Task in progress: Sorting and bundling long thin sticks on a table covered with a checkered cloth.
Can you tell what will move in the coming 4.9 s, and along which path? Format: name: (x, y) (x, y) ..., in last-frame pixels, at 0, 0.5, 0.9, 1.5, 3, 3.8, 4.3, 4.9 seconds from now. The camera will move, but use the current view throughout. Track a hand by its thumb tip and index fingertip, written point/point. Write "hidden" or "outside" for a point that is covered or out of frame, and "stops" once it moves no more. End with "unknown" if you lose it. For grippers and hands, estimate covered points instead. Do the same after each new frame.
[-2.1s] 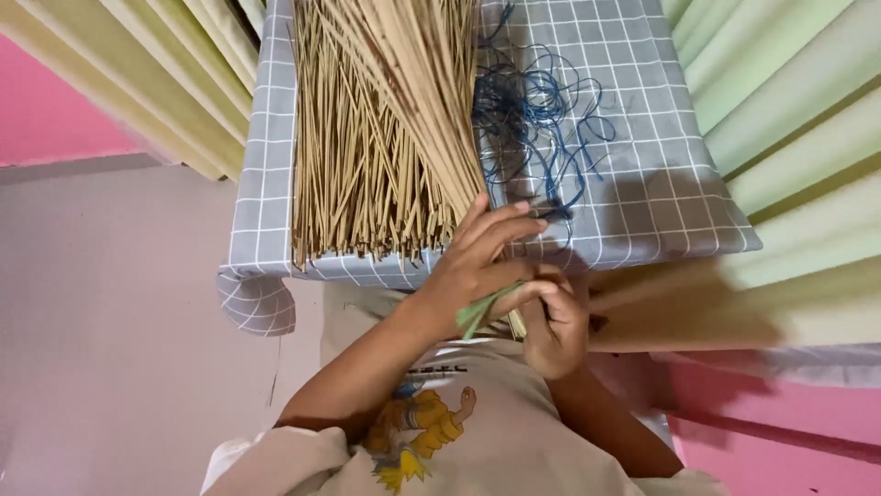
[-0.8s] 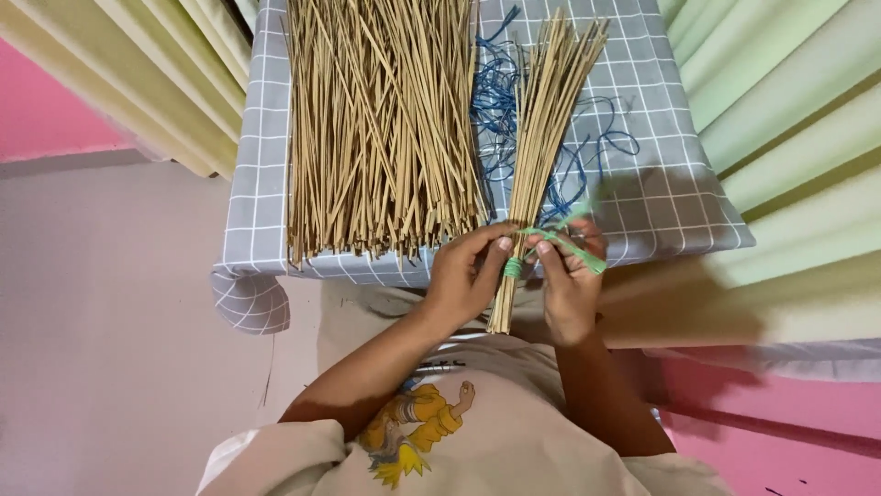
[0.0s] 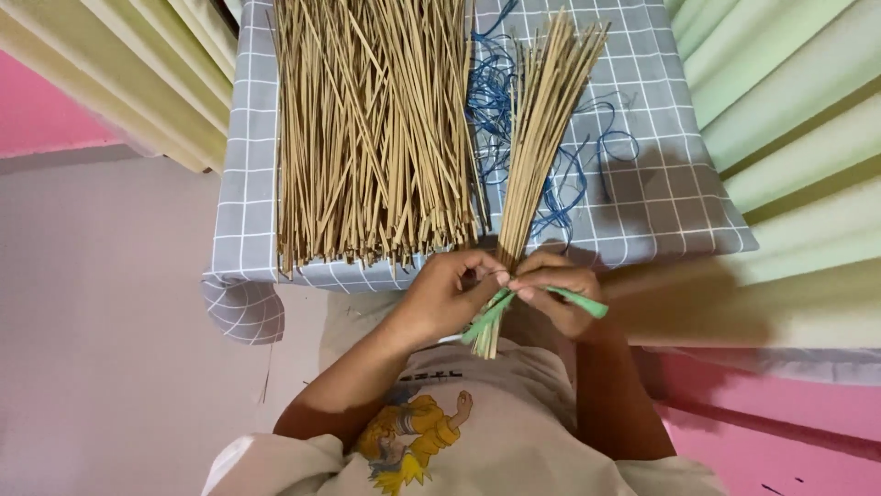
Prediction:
stick bundle tied with green ribbon: (529, 179) (532, 189) (531, 192) (531, 187) (561, 191) (654, 129) (742, 99) (833, 67)
left hand: (503, 273)/(508, 274) (492, 293)/(524, 274) (504, 287)/(515, 270) (473, 288)/(506, 254) (504, 314)/(517, 297) (440, 316)/(449, 316) (432, 308)/(441, 306) (423, 311)/(432, 307)
right hand: (517, 292)/(510, 287) (529, 298)/(525, 282) (520, 305)/(513, 289) (550, 292)/(531, 277) (560, 288)/(579, 230) (713, 277)/(699, 191) unknown

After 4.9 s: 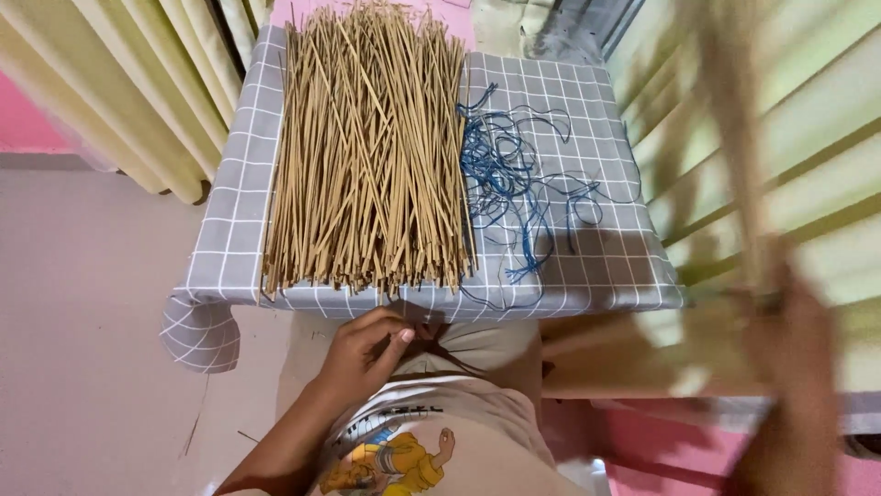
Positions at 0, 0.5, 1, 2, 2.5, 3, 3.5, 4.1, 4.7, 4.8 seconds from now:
stick bundle tied with green ribbon: (743, 165) (548, 213) (594, 173) (718, 228) (746, 198) (784, 160) (573, 166) (636, 173) (606, 166) (609, 169)
left hand: (411, 336)/(418, 334) (416, 342)/(419, 344) (411, 337)/(414, 348) (412, 344)/(414, 347) (414, 340)/(417, 349) (414, 338)/(417, 349) (419, 348)/(423, 350) (418, 341)/(421, 351) (352, 302)/(357, 288) (269, 189)/(270, 194)
right hand: (756, 299)/(766, 274) (564, 323)/(565, 276) (611, 294)/(624, 249) (830, 344)/(825, 280) unknown

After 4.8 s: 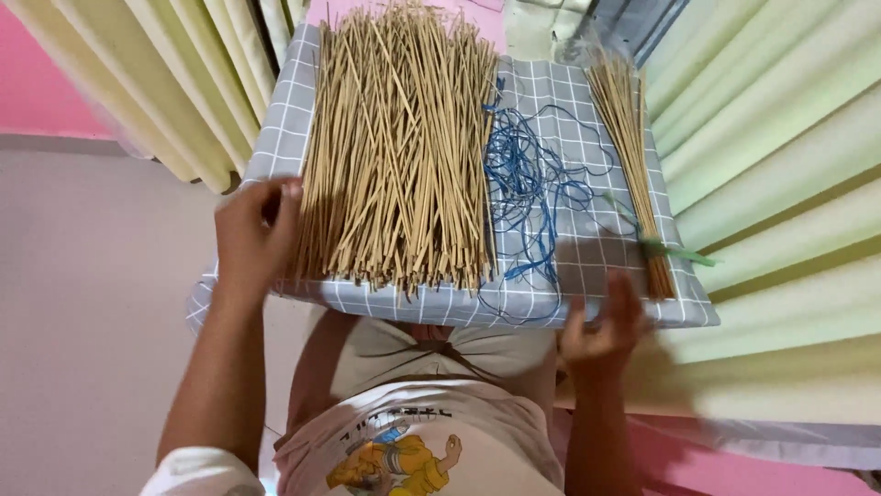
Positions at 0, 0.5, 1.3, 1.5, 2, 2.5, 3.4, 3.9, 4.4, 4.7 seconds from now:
loose handful of thin sticks: hidden (310, 174) (303, 160) (301, 155) (298, 144) (299, 125) (284, 70) (189, 87) (253, 85) (340, 110)
left hand: (298, 182)/(298, 187) (335, 170)/(303, 173) (339, 175)/(318, 175) (331, 171)/(309, 166) (314, 141)/(303, 145) (316, 121)/(304, 131) (307, 85)/(307, 98) (301, 176)/(303, 207) (291, 158)/(280, 176) (330, 188)/(294, 180)
right hand: (578, 298)/(609, 274) (579, 228)/(609, 208) stops

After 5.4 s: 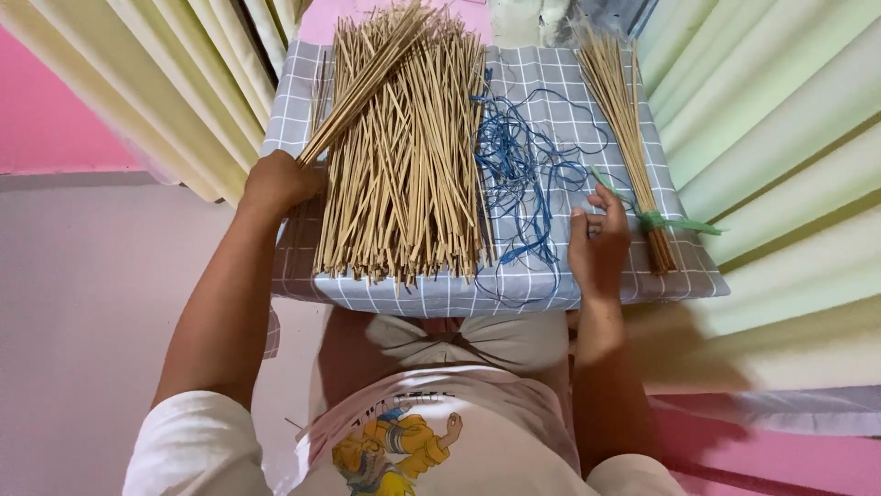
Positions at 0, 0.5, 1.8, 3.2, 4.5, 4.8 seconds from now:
loose handful of thin sticks: (340, 113) (281, 113) (236, 118) (436, 159) (419, 169) (408, 170)
left hand: (315, 184)/(293, 180) (289, 165)/(288, 171) (291, 190)/(291, 222) (431, 264)/(446, 273) (436, 278)/(430, 286) (425, 268)/(428, 275)
right hand: (579, 213)/(599, 188) (578, 213)/(598, 186) (581, 212)/(598, 187) (436, 251)/(425, 264) (452, 255)/(448, 255) (486, 237)/(471, 243)

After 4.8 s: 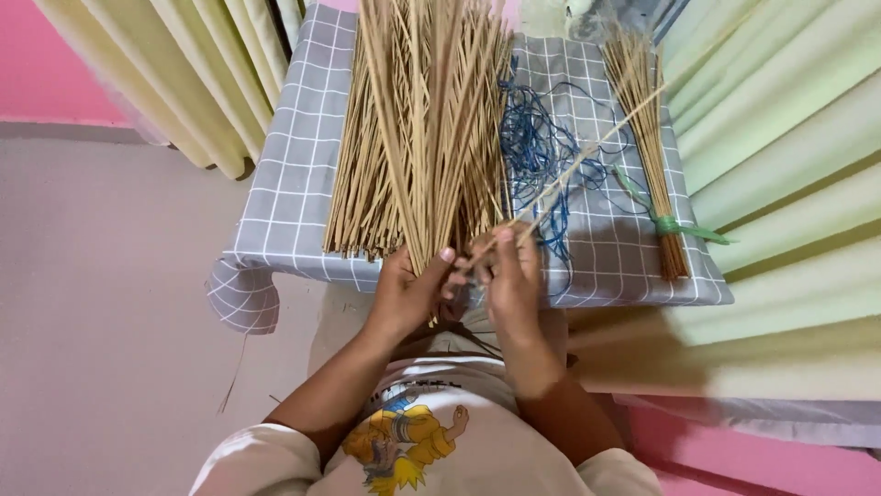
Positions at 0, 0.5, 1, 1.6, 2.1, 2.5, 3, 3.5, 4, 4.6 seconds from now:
loose handful of thin sticks: (434, 152) (453, 151) (448, 152) (439, 152) (441, 150) (442, 152) (453, 150) (463, 153) (443, 150) (428, 152)
left hand: (443, 254)/(445, 261) (462, 256)/(462, 268) (464, 268)/(453, 276) (457, 262)/(445, 278) (446, 262)/(441, 274) (457, 255)/(454, 280) (463, 266)/(453, 279) (453, 255)/(458, 276) (453, 252)/(447, 273) (428, 243)/(442, 262)
right hand: (508, 227)/(491, 231) (472, 238)/(472, 248) (471, 240)/(469, 243) (507, 225)/(490, 214) (522, 230)/(498, 242) (472, 241)/(469, 247) (478, 238)/(474, 236) (519, 228)/(505, 228) (503, 232)/(491, 237) (566, 218)/(541, 229)

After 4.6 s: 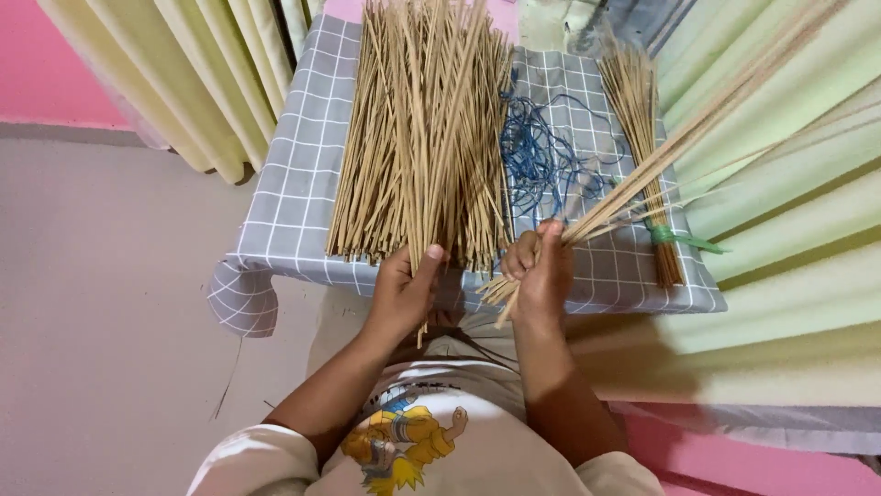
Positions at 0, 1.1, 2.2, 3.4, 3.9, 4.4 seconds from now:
loose handful of thin sticks: (432, 158) (477, 166) (474, 165) (494, 164) (502, 164) (515, 171)
left hand: (431, 248)/(444, 266) (456, 263)/(455, 277) (453, 259)/(451, 270) (452, 261)/(455, 272) (468, 263)/(466, 278) (462, 267)/(461, 275)
right hand: (566, 225)/(541, 236) (465, 244)/(462, 247) (490, 239)/(479, 238) (475, 243)/(466, 246) (473, 246)/(467, 246) (491, 237)/(475, 248)

